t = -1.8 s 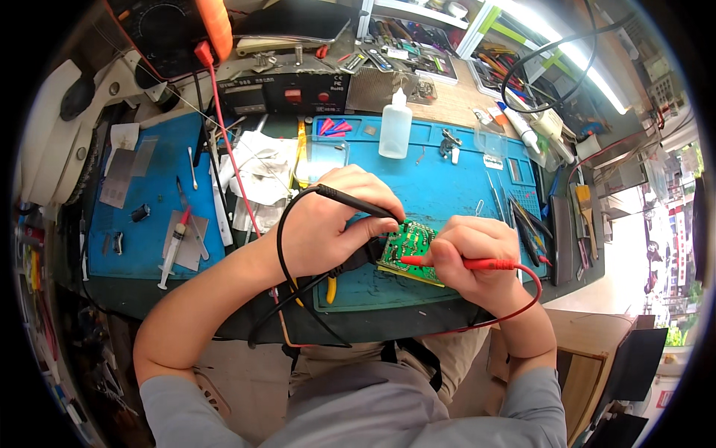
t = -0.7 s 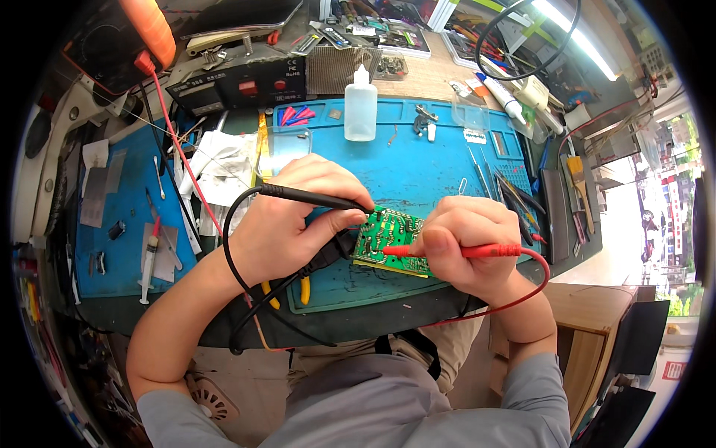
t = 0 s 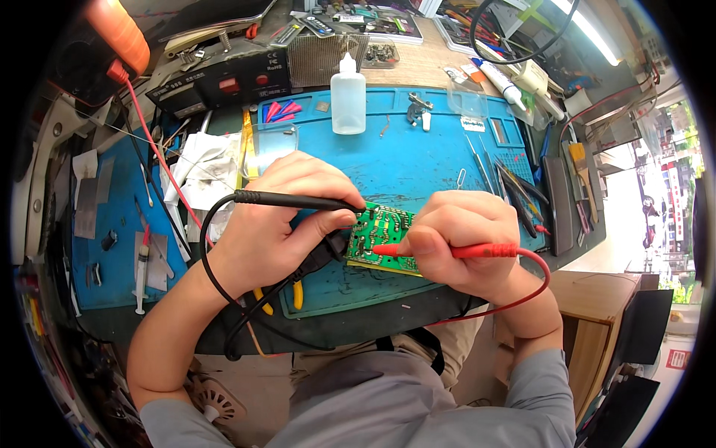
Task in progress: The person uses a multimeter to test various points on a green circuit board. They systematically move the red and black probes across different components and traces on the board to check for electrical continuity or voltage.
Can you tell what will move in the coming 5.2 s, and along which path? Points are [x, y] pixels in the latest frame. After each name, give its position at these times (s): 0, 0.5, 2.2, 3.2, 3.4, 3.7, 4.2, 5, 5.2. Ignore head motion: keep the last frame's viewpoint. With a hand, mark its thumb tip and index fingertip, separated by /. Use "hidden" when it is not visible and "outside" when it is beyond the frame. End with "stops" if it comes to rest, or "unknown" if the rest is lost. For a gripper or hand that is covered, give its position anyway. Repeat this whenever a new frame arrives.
red multimeter probe: [445, 251] [445, 253] [447, 244] [466, 227] [458, 230] [452, 236] [450, 237] [452, 299] [449, 305]
black multimeter probe: [296, 202] [290, 203] hidden [295, 200] [294, 202] [291, 202] [291, 202] [291, 213] [292, 216]
right hand: [392, 237]/[422, 247] [388, 237]/[422, 249] [405, 230]/[430, 245] [412, 208]/[447, 231] [424, 207]/[429, 233] [400, 222]/[441, 239] [398, 222]/[439, 239] [402, 299]/[411, 278] [401, 306]/[416, 285]

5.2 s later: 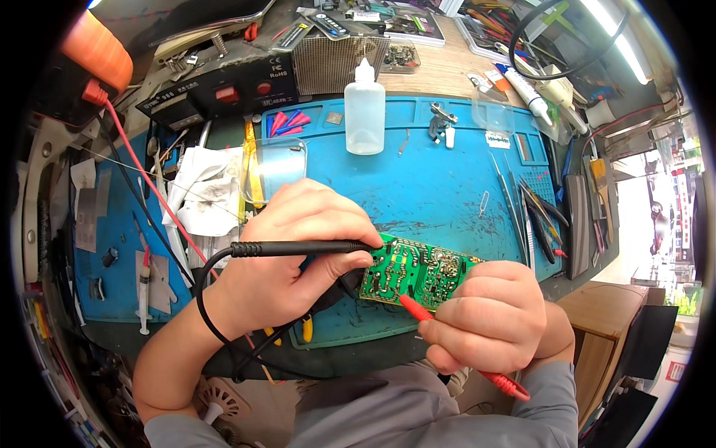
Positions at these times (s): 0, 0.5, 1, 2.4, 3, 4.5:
red multimeter probe: [464, 348] [461, 351] [456, 356] [460, 342] [479, 286] [475, 271]
black multimeter probe: [301, 248] [300, 249] [304, 249] [310, 235] [306, 236] [332, 225]
right hand: [416, 348]/[432, 325] [412, 363]/[425, 330] [411, 348]/[439, 336] [419, 326]/[442, 322] [432, 265]/[459, 281] [443, 253]/[455, 272]

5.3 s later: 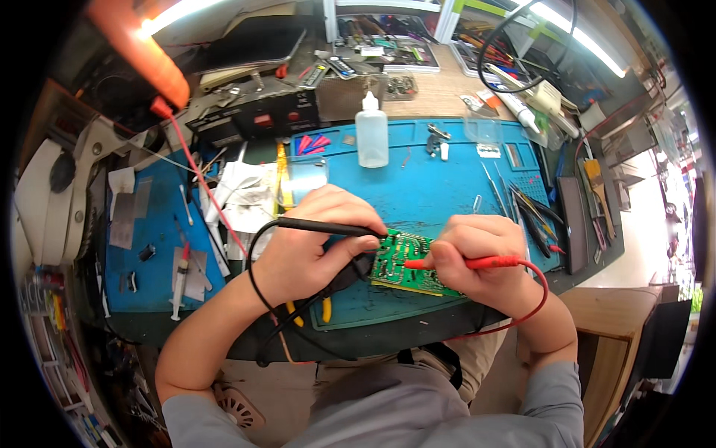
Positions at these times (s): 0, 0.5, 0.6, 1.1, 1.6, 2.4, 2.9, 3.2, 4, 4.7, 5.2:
red multimeter probe: [463, 263] [462, 268] [463, 268] [464, 271] [466, 269] [481, 249] [472, 255] [471, 255] [475, 253] [473, 253] [468, 255]
black multimeter probe: [328, 227] [323, 230] [322, 231] [320, 232] [318, 233] [315, 234] [315, 234] [315, 234] [315, 233] [315, 233] hidden
right hand: [424, 249]/[453, 263] [420, 255]/[450, 264] [421, 254]/[450, 265] [419, 256]/[452, 268] [422, 253]/[450, 265] [439, 222]/[467, 250] [429, 230]/[464, 253] [428, 230]/[463, 253] [432, 228]/[468, 251] [429, 229]/[464, 252] [423, 235]/[452, 252]

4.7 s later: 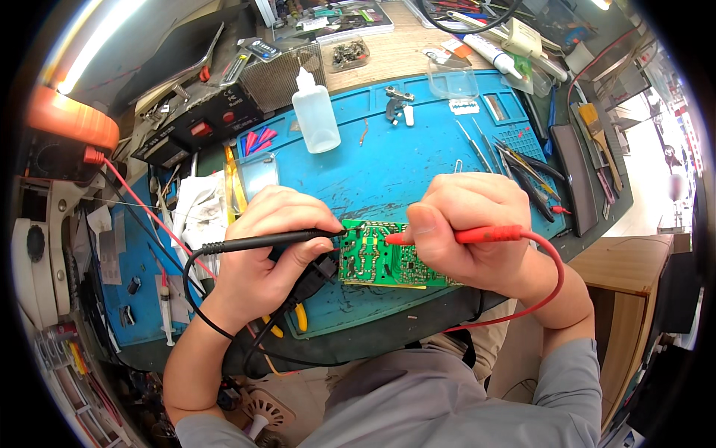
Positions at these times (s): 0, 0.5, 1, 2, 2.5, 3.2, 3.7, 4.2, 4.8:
red multimeter probe: [454, 236] [448, 239] [449, 238] [448, 234] [447, 232] [448, 232] [448, 226] [449, 223] [446, 229]
black multimeter probe: [268, 241] hidden hidden [270, 238] [272, 239] [275, 238] [298, 228] [298, 227] [280, 233]
right hand: [395, 215]/[443, 237] [389, 223]/[428, 238] [390, 220]/[429, 235] unknown

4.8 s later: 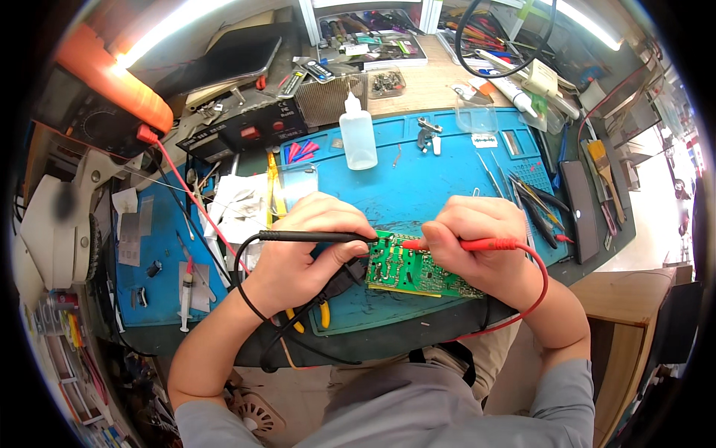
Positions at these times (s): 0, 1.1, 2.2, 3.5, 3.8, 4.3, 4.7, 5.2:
red multimeter probe: [461, 245] [459, 254] [463, 244] [461, 256] [465, 260] [462, 266] [462, 271] [457, 279]
right hand: [416, 233]/[439, 242] [411, 239]/[446, 253] [426, 230]/[445, 248] [414, 242]/[444, 254] [414, 245]/[443, 257] [412, 252]/[438, 262] [410, 258]/[437, 267] [411, 270]/[431, 273]

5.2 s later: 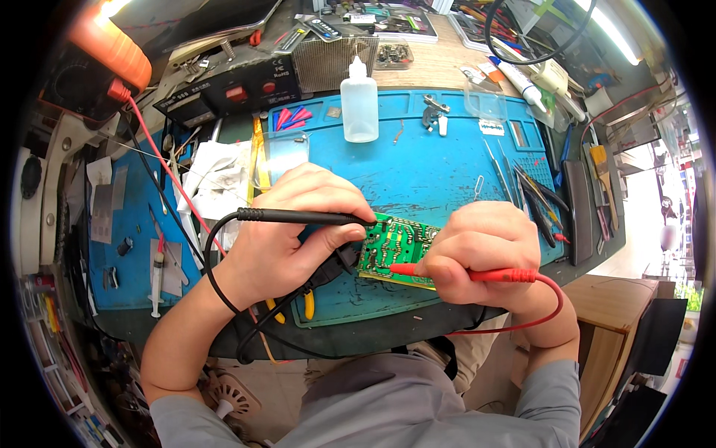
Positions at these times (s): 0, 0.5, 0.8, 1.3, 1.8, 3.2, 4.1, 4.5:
red multimeter probe: [465, 273] [461, 272] [460, 270] [460, 269] [460, 264] [457, 257] [455, 259] [470, 259]
black multimeter probe: [303, 217] [309, 217] [312, 217] [315, 216] [321, 213] [322, 209] [317, 209] [314, 214]
right hand: [414, 260]/[436, 265] [412, 262]/[429, 263] [411, 262]/[428, 263] [412, 257]/[429, 261] [417, 249]/[434, 258] [415, 242]/[437, 253] [412, 244]/[439, 256] [419, 246]/[434, 255]

